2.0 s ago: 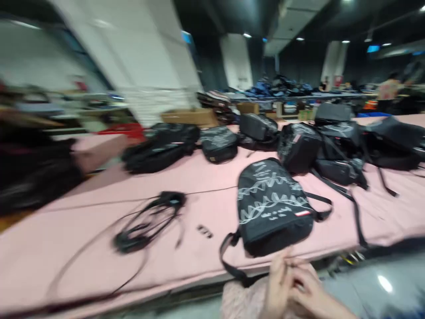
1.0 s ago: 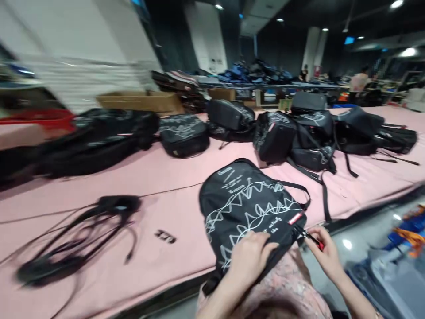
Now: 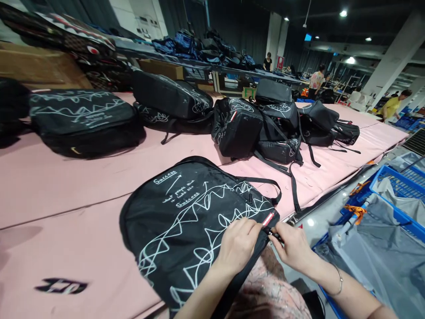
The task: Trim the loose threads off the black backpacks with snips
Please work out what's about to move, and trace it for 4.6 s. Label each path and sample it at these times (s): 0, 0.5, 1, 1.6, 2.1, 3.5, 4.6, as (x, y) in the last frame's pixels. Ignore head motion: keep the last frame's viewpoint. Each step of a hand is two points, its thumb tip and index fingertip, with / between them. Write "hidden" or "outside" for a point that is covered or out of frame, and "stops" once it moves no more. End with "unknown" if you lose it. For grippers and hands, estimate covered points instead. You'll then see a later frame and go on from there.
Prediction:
black backpack with white scribble print: (198, 235) (199, 227) (189, 233) (187, 220) (221, 200) (182, 248) (180, 254)
red-handled thread snips: (277, 236) (288, 225) (295, 249) (286, 234) (290, 241) (272, 232) (272, 230)
left hand: (259, 230)/(262, 229) (280, 247)/(286, 240) (272, 223)/(270, 226) (272, 222)/(270, 226) (284, 235)/(278, 242) (241, 275)/(236, 265) (238, 276)/(235, 265)
right hand: (273, 237)/(274, 237) (289, 213)/(283, 218) (289, 233)/(288, 236) (278, 234)/(281, 234) (282, 222)/(280, 222) (274, 234)/(268, 234) (275, 233)/(270, 231)

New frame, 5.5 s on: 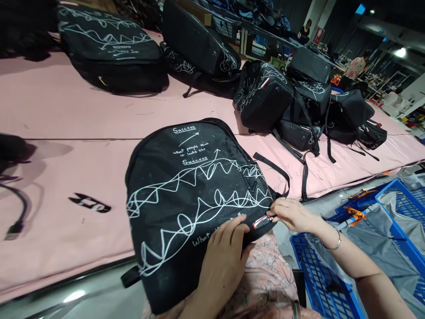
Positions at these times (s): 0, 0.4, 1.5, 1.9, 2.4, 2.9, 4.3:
red-handled thread snips: (272, 218) (275, 218) (286, 211) (277, 216) (284, 211) (276, 214) (270, 215)
left hand: (247, 240)/(249, 233) (247, 241)/(248, 234) (245, 245)/(253, 244) stops
right hand: (274, 219)/(270, 218) (276, 220)/(273, 219) (280, 214)/(281, 213) (271, 220)/(272, 221) (279, 214)/(279, 213) (270, 219)/(270, 219) (265, 219)/(266, 220)

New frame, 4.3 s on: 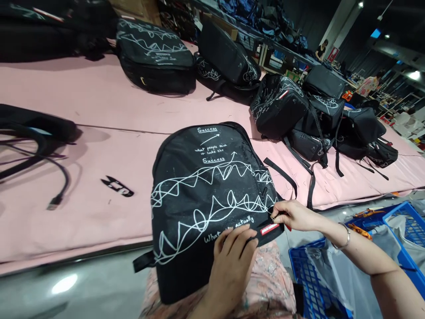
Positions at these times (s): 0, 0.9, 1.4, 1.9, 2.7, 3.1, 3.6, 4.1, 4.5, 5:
black backpack with white scribble print: (212, 209) (220, 205) (273, 197) (269, 195) (265, 204) (272, 191) (271, 195) stops
red-handled thread snips: (280, 219) (283, 218) (250, 245) (262, 246) (240, 232) (245, 226) (246, 215) (252, 215) (254, 217) (245, 220)
right hand: (275, 222)/(275, 223) (277, 214)/(271, 214) (250, 230)/(234, 208) (259, 242)/(246, 241) (223, 243)/(230, 230) (232, 233)/(233, 225) (245, 223)/(244, 209) (246, 220)/(241, 218) (252, 219)/(249, 219) (247, 220)/(244, 221)

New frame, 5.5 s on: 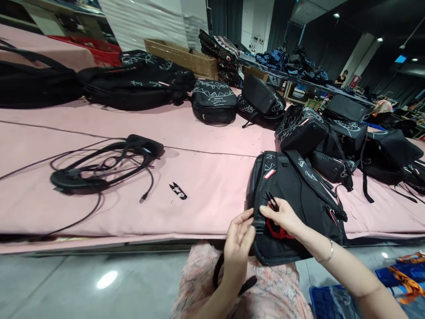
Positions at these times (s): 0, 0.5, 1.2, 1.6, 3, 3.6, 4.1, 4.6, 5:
black backpack with white scribble print: (294, 208) (295, 209) (291, 211) (292, 211) (298, 217) hidden (285, 229) (294, 220) (290, 220)
red-handled thread snips: (274, 206) (260, 194) (265, 208) (262, 210) (259, 217) (256, 223) (253, 228) (251, 257) (250, 256)
left hand: (251, 224)/(249, 213) (246, 218)/(242, 208) (246, 221)/(252, 215) (249, 221)/(255, 215) (251, 235)/(251, 221) unknown
right hand: (261, 209)/(269, 214) (254, 197)/(256, 194) (264, 211)/(262, 212) (260, 213)/(257, 213) (260, 222)/(250, 201) unknown

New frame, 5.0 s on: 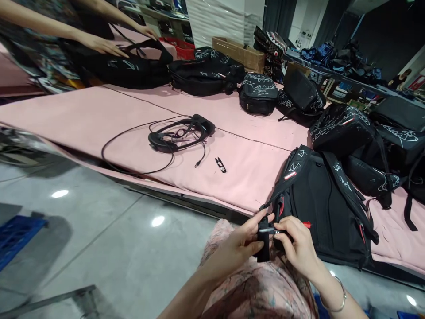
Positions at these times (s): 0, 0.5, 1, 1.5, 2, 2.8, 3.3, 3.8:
black backpack with white scribble print: (320, 211) (321, 204) (319, 201) (321, 200) (321, 200) (327, 204) (335, 208) (324, 208)
red-handled thread snips: (276, 230) (297, 232) (297, 225) (292, 225) (292, 226) (308, 228) (311, 246) (326, 200)
left hand: (268, 242)/(268, 209) (271, 227)/(273, 245) (278, 226)/(281, 237) (287, 231)/(281, 243) (287, 232)/(277, 245) (293, 233)/(285, 255) (279, 192)/(273, 181) (297, 181)/(298, 183)
right hand: (280, 234)/(275, 231) (294, 235)/(293, 226) (300, 229)/(295, 223) (293, 229)/(289, 224) (293, 228)/(289, 228) (292, 239)/(297, 217) (300, 262)/(301, 245) (319, 197)/(318, 196)

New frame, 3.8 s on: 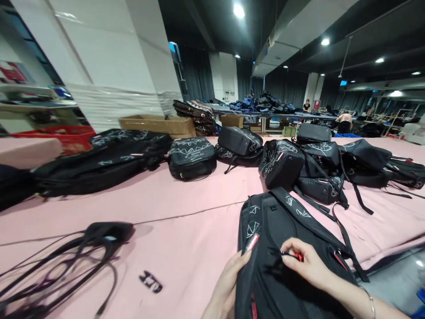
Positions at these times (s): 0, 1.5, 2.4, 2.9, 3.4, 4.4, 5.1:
black backpack with white scribble print: (296, 266) (284, 278) (282, 270) (276, 266) (275, 267) (273, 273) (269, 268)
red-handled thread snips: (292, 255) (274, 252) (259, 235) (257, 229) (253, 234) (249, 238) (251, 237)
left hand: (257, 252)/(261, 248) (253, 274)/(256, 262) (240, 286)/(245, 265) (237, 283)/(243, 265) (238, 283)/(244, 263) (239, 279)/(242, 257) (233, 279)/(236, 252)
right hand: (283, 259)/(284, 255) (266, 256)/(270, 255) (255, 246)/(257, 240) (254, 241)/(256, 235) (252, 246)/(252, 239) (244, 253)/(246, 245) (251, 240)/(249, 234)

